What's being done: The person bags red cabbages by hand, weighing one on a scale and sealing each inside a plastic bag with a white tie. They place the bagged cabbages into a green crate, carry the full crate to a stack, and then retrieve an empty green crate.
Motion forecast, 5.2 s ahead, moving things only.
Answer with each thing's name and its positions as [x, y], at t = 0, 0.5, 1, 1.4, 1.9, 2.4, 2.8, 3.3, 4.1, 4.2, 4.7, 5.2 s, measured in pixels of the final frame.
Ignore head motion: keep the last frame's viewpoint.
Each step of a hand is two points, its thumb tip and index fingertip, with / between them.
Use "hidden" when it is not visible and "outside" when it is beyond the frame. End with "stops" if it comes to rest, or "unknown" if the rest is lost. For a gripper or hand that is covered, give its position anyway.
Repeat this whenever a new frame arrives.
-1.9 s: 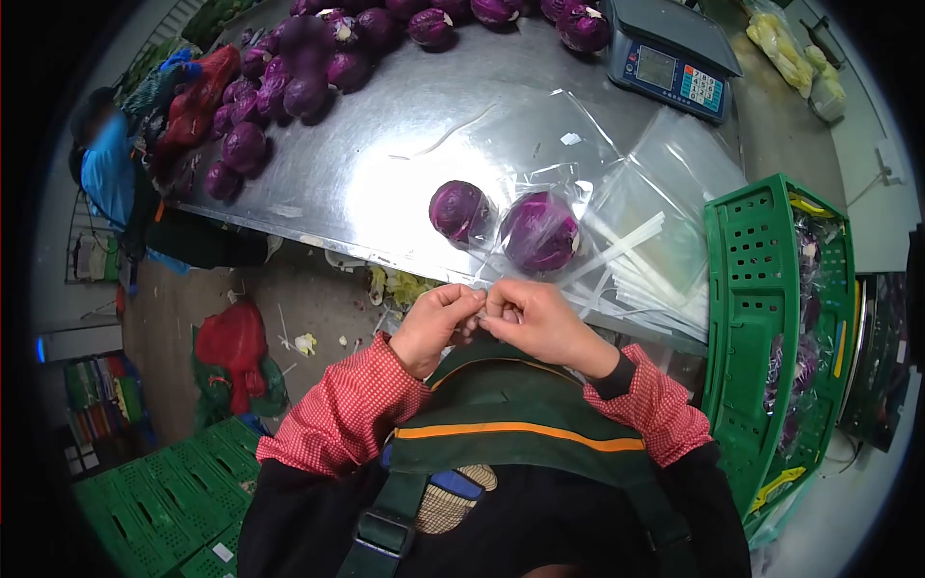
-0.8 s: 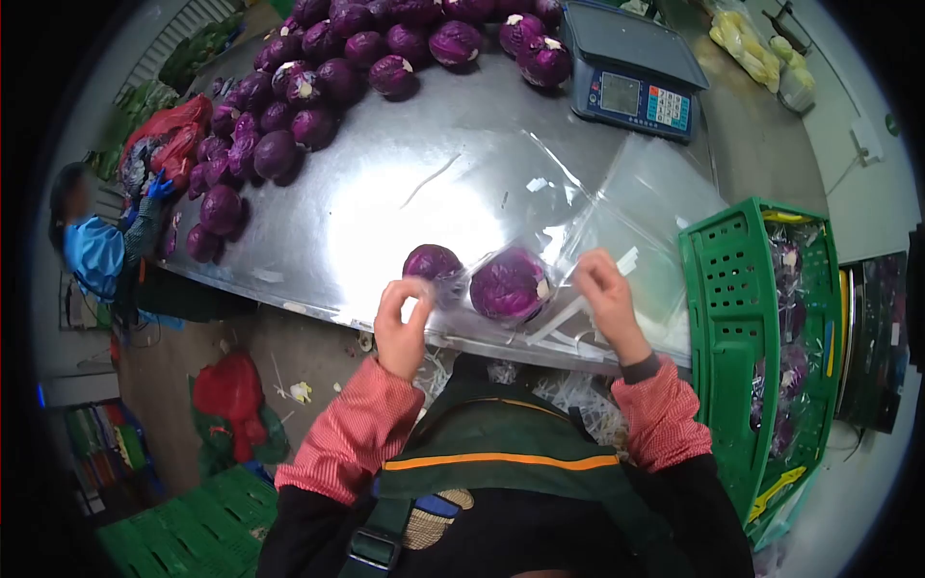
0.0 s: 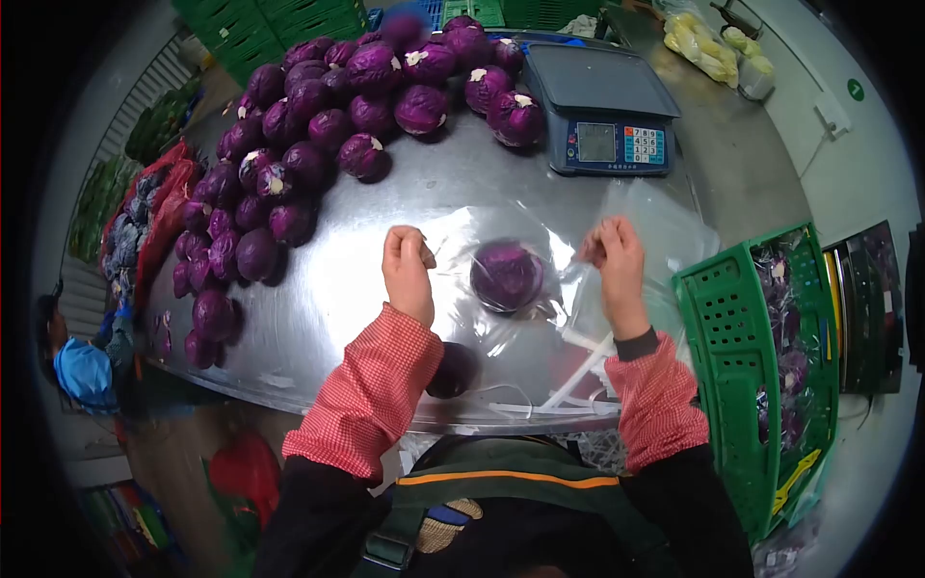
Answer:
red cabbage: [506, 275] [499, 300] [536, 293] [821, 394] hidden hidden hidden hidden hidden hidden hidden hidden
clear plastic bag: [506, 275] [503, 304] [529, 289] [812, 384] hidden hidden hidden hidden hidden hidden hidden hidden
red cabbage: [257, 254] [257, 254] [257, 254] [257, 254] [257, 254] [257, 254] [256, 260] [320, 268] [664, 396] [659, 404] [590, 350] [532, 349]
clear plastic bag: hidden hidden hidden hidden hidden hidden hidden hidden [563, 303] [565, 304] [590, 329] [562, 320]
left hand: [413, 231]/[416, 239] [441, 280]/[434, 290] [473, 288]/[480, 289] [813, 352]/[792, 361] [795, 430]/[789, 425] [354, 221]/[319, 208] [267, 268]/[245, 261] [267, 278]/[278, 276] [582, 350]/[572, 337] [575, 347]/[567, 337] [584, 357]/[584, 355] [533, 311]/[533, 313]
right hand: [608, 221]/[599, 234] [573, 298]/[573, 310] [583, 299]/[576, 300] [814, 410]/[800, 404] [762, 445]/[760, 432] [670, 328]/[677, 322] [385, 278]/[396, 265] [311, 233]/[321, 251] [706, 388]/[670, 373] [703, 398]/[666, 382] [616, 352]/[617, 343] [603, 335]/[617, 325]

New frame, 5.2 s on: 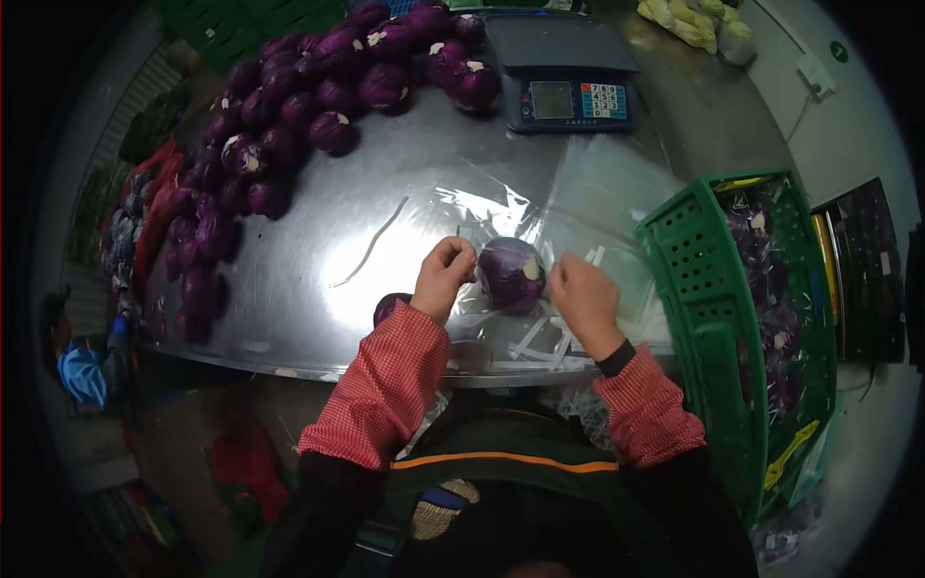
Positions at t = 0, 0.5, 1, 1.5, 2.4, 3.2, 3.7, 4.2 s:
clear plastic bag: [503, 260] [506, 270] [510, 282] [500, 324] [489, 321] [489, 315] [479, 331] [471, 342]
white plastic strip: hidden hidden hidden [520, 414] [523, 400] [522, 390] [514, 409] hidden
left hand: [472, 251]/[473, 254] [475, 237]/[476, 239] [468, 235]/[470, 236] [447, 371]/[477, 384] [498, 366]/[503, 373] [515, 341]/[521, 354] [465, 398]/[463, 405] [455, 406]/[454, 414]
right hand: [551, 277]/[566, 266] [560, 275]/[572, 257] [549, 284]/[557, 301] [555, 378]/[562, 381] [535, 406]/[544, 405] [532, 413]/[541, 409] [547, 394]/[556, 382] [467, 438]/[471, 429]

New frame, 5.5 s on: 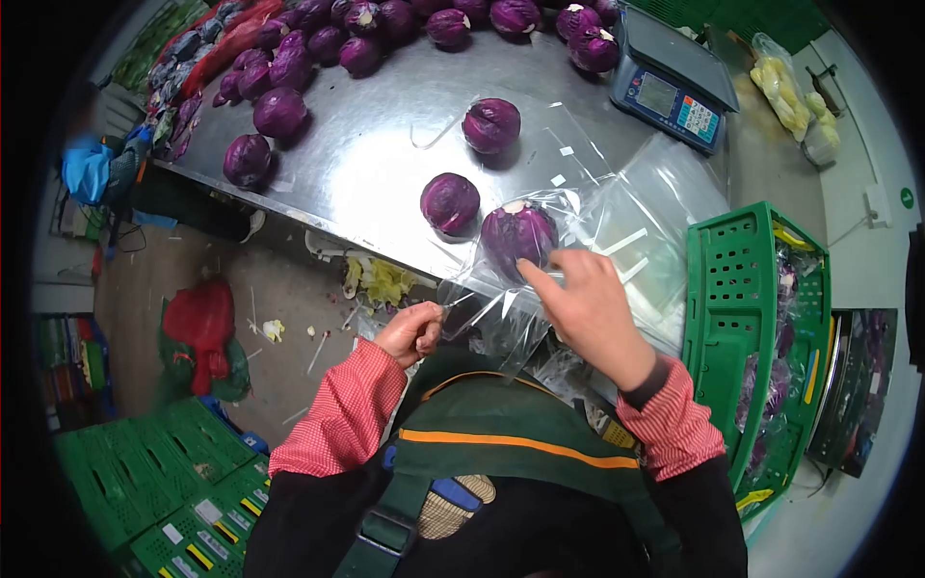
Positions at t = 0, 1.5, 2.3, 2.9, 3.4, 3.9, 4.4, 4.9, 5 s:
red cabbage: [519, 238] [524, 236] [543, 175] [501, 202] [632, 169] [719, 455] [675, 449] [655, 454] [655, 454]
clear plastic bag: [509, 267] [522, 237] [537, 197] [497, 211] [614, 169] [718, 445] [672, 443] [653, 454] [653, 454]
green crate with yellow latches: [759, 354] [759, 354] [759, 354] [759, 354] [759, 354] [759, 354] [759, 354] [741, 390] [738, 393]
left hand: [437, 307]/[435, 318] [448, 191]/[450, 193] [481, 117]/[482, 125] [498, 164]/[493, 153] [675, 135]/[671, 149] [786, 454]/[749, 465] [738, 474]/[731, 446] [782, 218]/[783, 204] [782, 219]/[777, 211]
right hand: [553, 291]/[542, 269] [631, 191]/[629, 194] [636, 174]/[624, 187] [563, 193]/[563, 198] [759, 264]/[762, 243] [780, 494]/[745, 512] [728, 489]/[714, 505] [744, 517]/[743, 521] [744, 517]/[743, 520]

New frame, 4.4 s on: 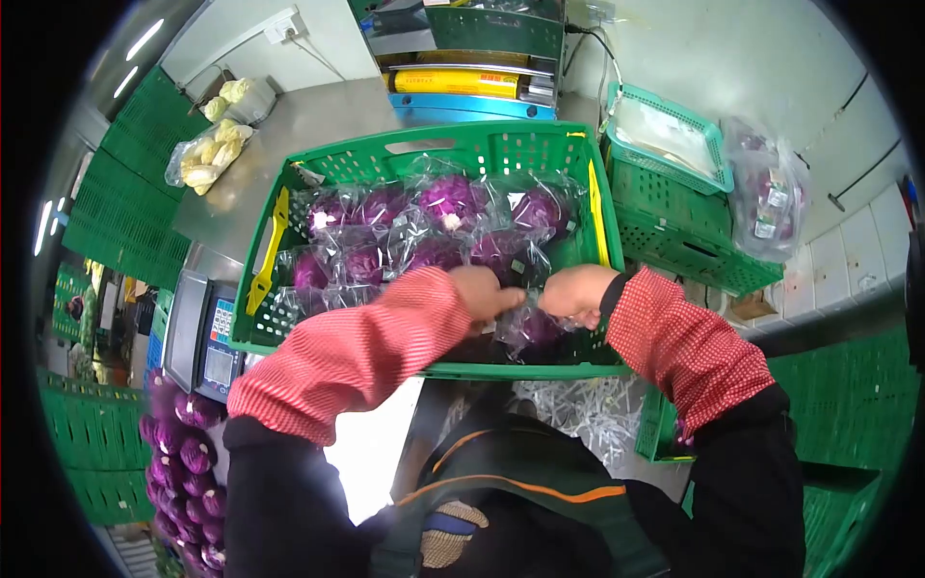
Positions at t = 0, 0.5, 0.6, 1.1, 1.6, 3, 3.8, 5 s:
red cabbage: [535, 324] [542, 348] [542, 348] [542, 348] [542, 348] [542, 348] [542, 348] hidden
clear plastic bag: [532, 321] [545, 346] [545, 346] [545, 346] [545, 346] [545, 346] [545, 346] hidden
green crate with yellow latches: [431, 253] [446, 263] [452, 264] [562, 344] [678, 430] hidden hidden hidden
left hand: [524, 296]/[484, 317] [263, 248]/[254, 241] [263, 247]/[260, 253] unknown
right hand: [551, 302]/[576, 320] [607, 245]/[623, 228] [608, 244]/[622, 225] unknown

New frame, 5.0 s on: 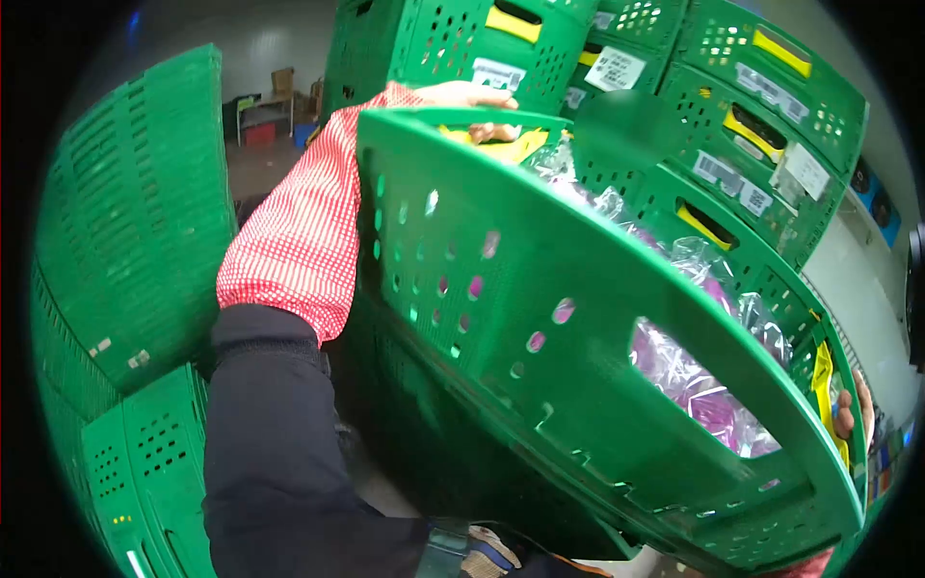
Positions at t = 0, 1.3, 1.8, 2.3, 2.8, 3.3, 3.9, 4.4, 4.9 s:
green crate with yellow latches: [607, 340] [633, 350] [649, 370] [700, 404] [744, 414] [744, 414] hidden hidden hidden
folding green crate: [152, 470] [152, 470] [152, 470] [152, 470] [152, 470] [152, 470] [207, 566] hidden hidden
left hand: [510, 100]/[515, 111] [496, 87]/[484, 115] [458, 73]/[450, 102] [439, 73]/[449, 98] [590, 272]/[528, 236] unknown
right hand: [860, 395]/[856, 376] [852, 427]/[826, 415] [860, 417]/[819, 415] [864, 396]/[820, 389] [838, 371]/[825, 336] outside outside unknown

